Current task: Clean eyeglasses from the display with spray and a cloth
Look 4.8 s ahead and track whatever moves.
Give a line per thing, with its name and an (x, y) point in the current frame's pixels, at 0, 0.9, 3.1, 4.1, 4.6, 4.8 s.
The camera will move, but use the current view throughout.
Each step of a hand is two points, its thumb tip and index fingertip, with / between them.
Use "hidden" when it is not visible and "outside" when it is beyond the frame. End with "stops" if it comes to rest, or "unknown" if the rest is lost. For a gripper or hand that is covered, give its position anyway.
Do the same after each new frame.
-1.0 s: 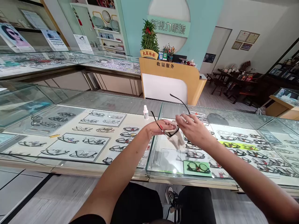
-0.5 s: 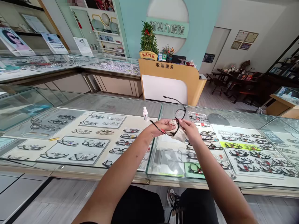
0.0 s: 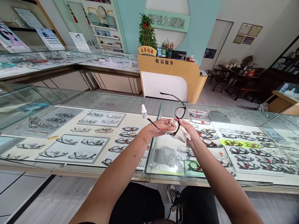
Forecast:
black-framed eyeglasses: (177, 119) (179, 117) (176, 121) (175, 125) stops
cream cleaning cloth: (179, 131) (179, 129) (167, 116) (171, 117) stops
left hand: (177, 129)/(178, 126) (178, 120)/(178, 123) (168, 111)/(167, 112) (178, 116)/(173, 121) (175, 119)/(172, 120) (176, 121)/(173, 118)
right hand: (179, 120)/(175, 119) (180, 118)/(177, 117) (179, 119)/(176, 123) (176, 124)/(174, 127) stops

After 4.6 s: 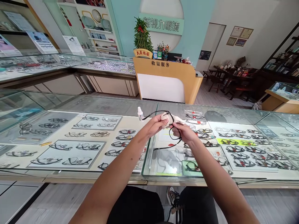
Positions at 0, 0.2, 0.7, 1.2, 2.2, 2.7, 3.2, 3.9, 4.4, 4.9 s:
black-framed eyeglasses: (172, 125) (172, 126) (172, 125) (170, 126) (180, 125) (170, 125) (169, 113) (172, 114) (171, 115) (170, 115)
cream cleaning cloth: (168, 119) (169, 119) (167, 118) (167, 118) (164, 120) (168, 132) (163, 116) (169, 120) (170, 123) (170, 123)
left hand: (171, 120)/(168, 121) (172, 122)/(169, 120) (170, 117)/(168, 120) (170, 115)/(169, 118) (164, 114)/(165, 117) (164, 121)/(166, 124) (165, 116)/(167, 114) (170, 114)/(172, 114) (170, 115)/(172, 121) (173, 123)/(171, 123)
right hand: (173, 123)/(171, 127) (172, 124)/(171, 128) (173, 122)/(171, 127) (172, 123)/(170, 127) (181, 127)/(181, 129) (178, 124)/(179, 129) (171, 112)/(172, 117) (173, 115)/(171, 115) (172, 115)/(171, 117) (172, 116)/(169, 117)

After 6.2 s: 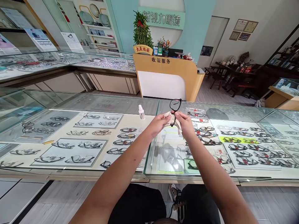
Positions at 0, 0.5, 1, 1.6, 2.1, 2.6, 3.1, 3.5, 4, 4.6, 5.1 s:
black-framed eyeglasses: (174, 113) (173, 113) (174, 113) (181, 109) (189, 104) (183, 106) (177, 110) (176, 113) (174, 116) (178, 112) (180, 111)
cream cleaning cloth: (172, 120) (172, 120) (172, 120) (173, 118) (160, 117) (160, 121) (162, 120) (163, 119) (159, 113) (162, 120) (163, 121)
left hand: (173, 116)/(174, 116) (173, 115)/(173, 115) (174, 117)/(174, 115) (173, 114)/(174, 115) (164, 115)/(159, 113) (167, 109)/(168, 111) (167, 109)/(172, 110) (169, 110)/(173, 114) (167, 114)/(166, 108) (166, 115)/(166, 114) (167, 119)/(166, 118)
right hand: (175, 113)/(172, 114) (173, 115)/(172, 116) (173, 115)/(173, 117) (181, 109)/(179, 112) (190, 105)/(187, 106) (185, 108)/(181, 110) (178, 112)/(176, 112) (177, 114)/(174, 114) (175, 116)/(173, 118) (179, 112)/(177, 113) (179, 111)/(178, 113)

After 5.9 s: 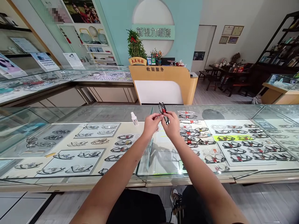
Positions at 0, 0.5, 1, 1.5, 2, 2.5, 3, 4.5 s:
black-framed eyeglasses: (164, 113) (163, 104) (177, 116) (188, 126) stops
clear-framed eyeglasses: (187, 113) (187, 113) (187, 113) (187, 113) (190, 114) (189, 114) (178, 108) (160, 118)
glass display case lid: (215, 136) (220, 135) (222, 129) (222, 129) (221, 129) (221, 128) (221, 130) (204, 135)
left hand: (163, 115)/(162, 116) (161, 106)/(160, 106) unknown
right hand: (163, 118)/(162, 115) (165, 116)/(168, 125) (160, 117)/(165, 126) (155, 118)/(162, 122) (152, 122)/(164, 127) (150, 124)/(163, 126) (162, 121)/(167, 127) (160, 119)/(161, 122)

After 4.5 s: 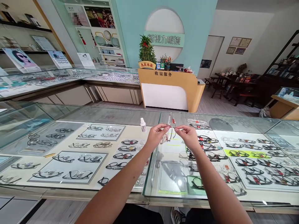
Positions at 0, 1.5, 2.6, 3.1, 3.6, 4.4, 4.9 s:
clear-framed eyeglasses: (171, 126) (180, 127) (177, 125) (177, 126) (181, 123) stops
small white spray bottle: (143, 124) (143, 124) (143, 124) (143, 124) (143, 124) (144, 123) (154, 123)
right hand: (175, 129)/(175, 131) (182, 129)/(183, 121) (167, 136)/(168, 126) (170, 132)/(169, 127) (176, 129)/(172, 127) (177, 128)/(172, 126) (177, 128)/(171, 128)

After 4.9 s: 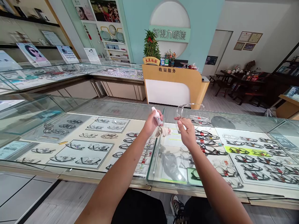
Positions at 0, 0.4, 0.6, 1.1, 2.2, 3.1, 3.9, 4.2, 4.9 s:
cream cleaning cloth: (164, 132) (164, 132) (164, 132) (164, 132) (164, 132) (166, 131) (164, 126) (163, 124) (164, 118)
clear-framed eyeglasses: (181, 116) (176, 120) (174, 121) (171, 123) (180, 118) (181, 117) (182, 118) (180, 118) (175, 122)
small white spray bottle: (157, 116) (157, 121) (160, 122) (162, 123) (152, 116) (147, 117) stops
left hand: (155, 109)/(159, 115) (148, 107)/(158, 123) (155, 110)/(162, 125) (164, 115)/(166, 126) (156, 119)/(155, 117) (163, 133)/(172, 128) (164, 116)/(165, 120) (163, 115)/(164, 117) (163, 117)/(161, 117)
right hand: (179, 122)/(173, 122) (176, 122)/(169, 124) (174, 123)/(168, 126) (172, 125)/(165, 128) (181, 118)/(175, 119) (183, 117)/(176, 118) (182, 118)/(176, 119) (179, 119)/(174, 121) (173, 123)/(169, 126)

